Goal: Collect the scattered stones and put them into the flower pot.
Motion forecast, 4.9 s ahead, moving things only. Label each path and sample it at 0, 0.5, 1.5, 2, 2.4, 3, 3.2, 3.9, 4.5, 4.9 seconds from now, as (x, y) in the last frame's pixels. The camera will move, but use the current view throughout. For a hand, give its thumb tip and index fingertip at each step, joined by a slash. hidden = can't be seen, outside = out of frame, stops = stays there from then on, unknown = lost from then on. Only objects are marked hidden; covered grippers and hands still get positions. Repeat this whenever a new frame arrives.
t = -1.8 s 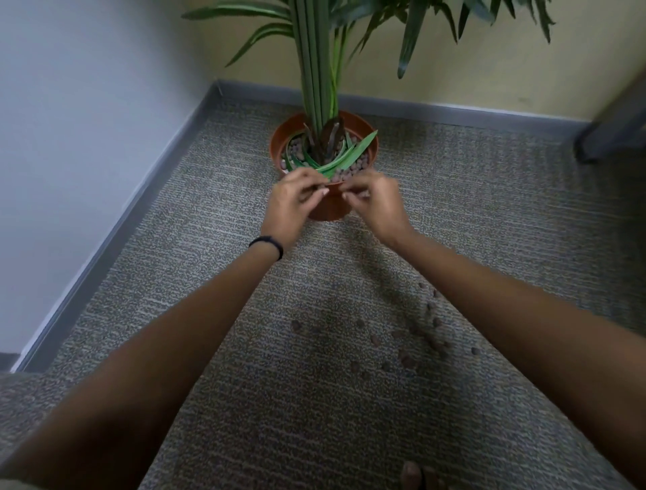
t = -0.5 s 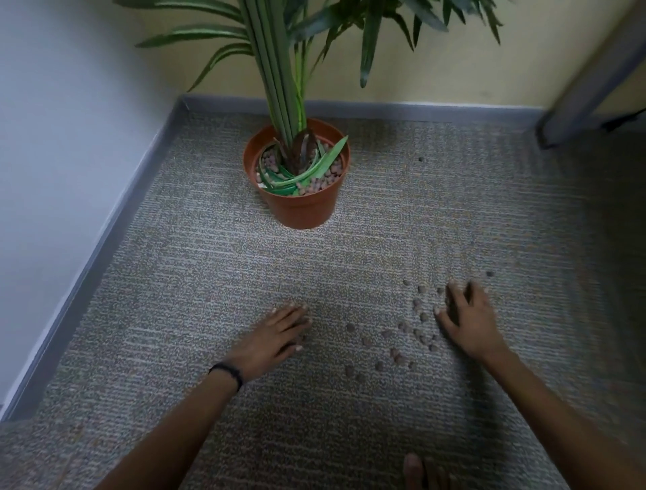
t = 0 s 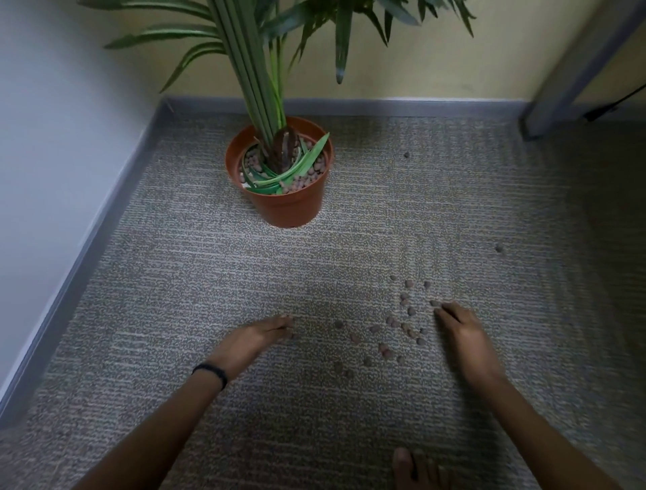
brown clay pebble: (338, 324) (338, 324) (338, 324) hidden hidden hidden hidden (344, 331) (302, 191) hidden
brown clay pebble: (290, 328) (281, 213) hidden hidden hidden hidden hidden hidden hidden hidden
few brown clay pebbles: (411, 332) (411, 332) (411, 332) hidden hidden hidden hidden (419, 313) (415, 306) (417, 295)
left hand: (277, 336)/(295, 324) (283, 215)/(286, 205) (296, 223)/(283, 178) (355, 298)/(363, 262) (358, 363)/(382, 333) (344, 355)/(369, 350) (335, 345)/(365, 347) (329, 331)/(351, 326) (300, 205)/(307, 191) (272, 187)/(279, 171)
right hand: (451, 331)/(439, 305) (403, 265)/(397, 258) (348, 211)/(332, 189) (396, 338)/(402, 298) (404, 318)/(395, 290) (419, 334)/(403, 309) (425, 347)/(406, 317) (426, 326)/(408, 308) (422, 314)/(406, 302) (416, 300)/(411, 297)

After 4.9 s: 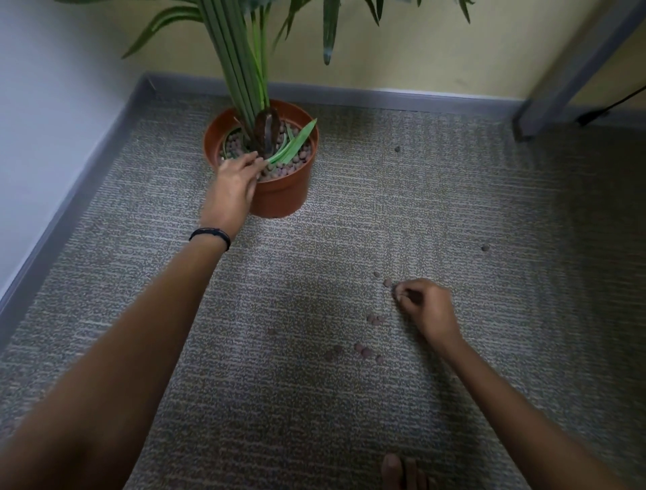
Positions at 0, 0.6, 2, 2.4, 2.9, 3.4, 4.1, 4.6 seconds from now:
brown clay pebble: (338, 350) (338, 350) (338, 350) (338, 350) hidden hidden (298, 343) (282, 329)
few brown clay pebbles: (363, 351) (363, 351) (363, 351) (354, 351) (343, 352) (332, 353) (341, 350) (339, 350)
few brown clay pebbles: (400, 293) (314, 163) hidden hidden hidden hidden hidden hidden
left hand: (253, 173)/(262, 157) (270, 198)/(258, 158) (292, 328)/(304, 293) (250, 338)/(293, 328) (276, 346)/(315, 331) (277, 356)/(321, 360) (268, 341)/(305, 339) (237, 345)/(280, 333)
right hand: (399, 298)/(394, 295) (318, 170)/(316, 164) (365, 343)/(360, 319) (354, 365)/(345, 335) (369, 368)/(313, 351) (368, 374)/(324, 353) (365, 370)/(335, 348) (353, 371)/(335, 354)

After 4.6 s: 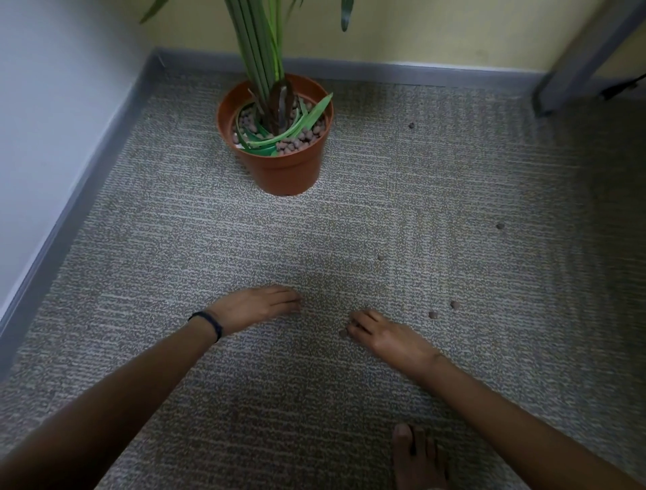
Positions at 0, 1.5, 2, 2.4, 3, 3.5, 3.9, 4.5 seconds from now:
brown clay pebble: (454, 304) (454, 304) hidden hidden hidden (457, 307) (398, 226) hidden
brown clay pebble: (432, 314) (432, 314) (432, 314) (432, 314) (446, 311) (457, 309) (398, 227) hidden
few brown clay pebbles: (352, 324) (295, 130) hidden hidden hidden hidden hidden hidden
pair of brown pebbles: (344, 334) (344, 334) (344, 334) (344, 334) (345, 332) (346, 330) (323, 231) (273, 136)
left hand: (253, 318)/(295, 308) (265, 168)/(270, 164) (302, 161)/(291, 143) (311, 185)/(297, 143) (325, 344)/(360, 345) (323, 334)/(345, 334) (313, 241)/(327, 231) (272, 140)/(275, 130)
right hand: (366, 345)/(348, 328) (322, 154)/(288, 121) (302, 155)/(285, 134) (374, 205)/(351, 186) (456, 354)/(428, 317) (470, 330)/(455, 309) (405, 236)/(393, 229) (292, 147)/(272, 143)

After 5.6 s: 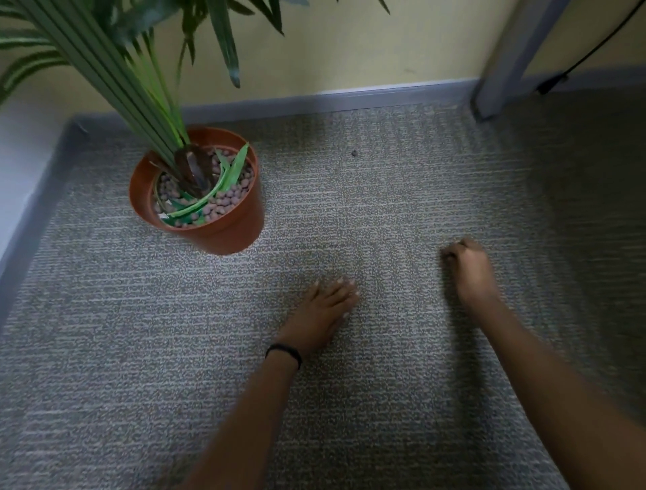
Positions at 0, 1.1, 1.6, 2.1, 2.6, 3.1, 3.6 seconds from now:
tiny brown pebble: hidden hidden hidden hidden (271, 276) (198, 216) hidden
left hand: (346, 310)/(360, 289) (352, 280)/(353, 253) (345, 281)/(354, 258) (336, 282)/(354, 261) (280, 276)/(276, 285) (201, 208)/(213, 224) (175, 206)/(168, 197)
right hand: (458, 259)/(447, 253) (349, 158)/(349, 158) (366, 190)/(364, 191) (386, 248)/(378, 242) (367, 263)/(355, 258) (301, 222)/(302, 216) (230, 199)/(234, 187)

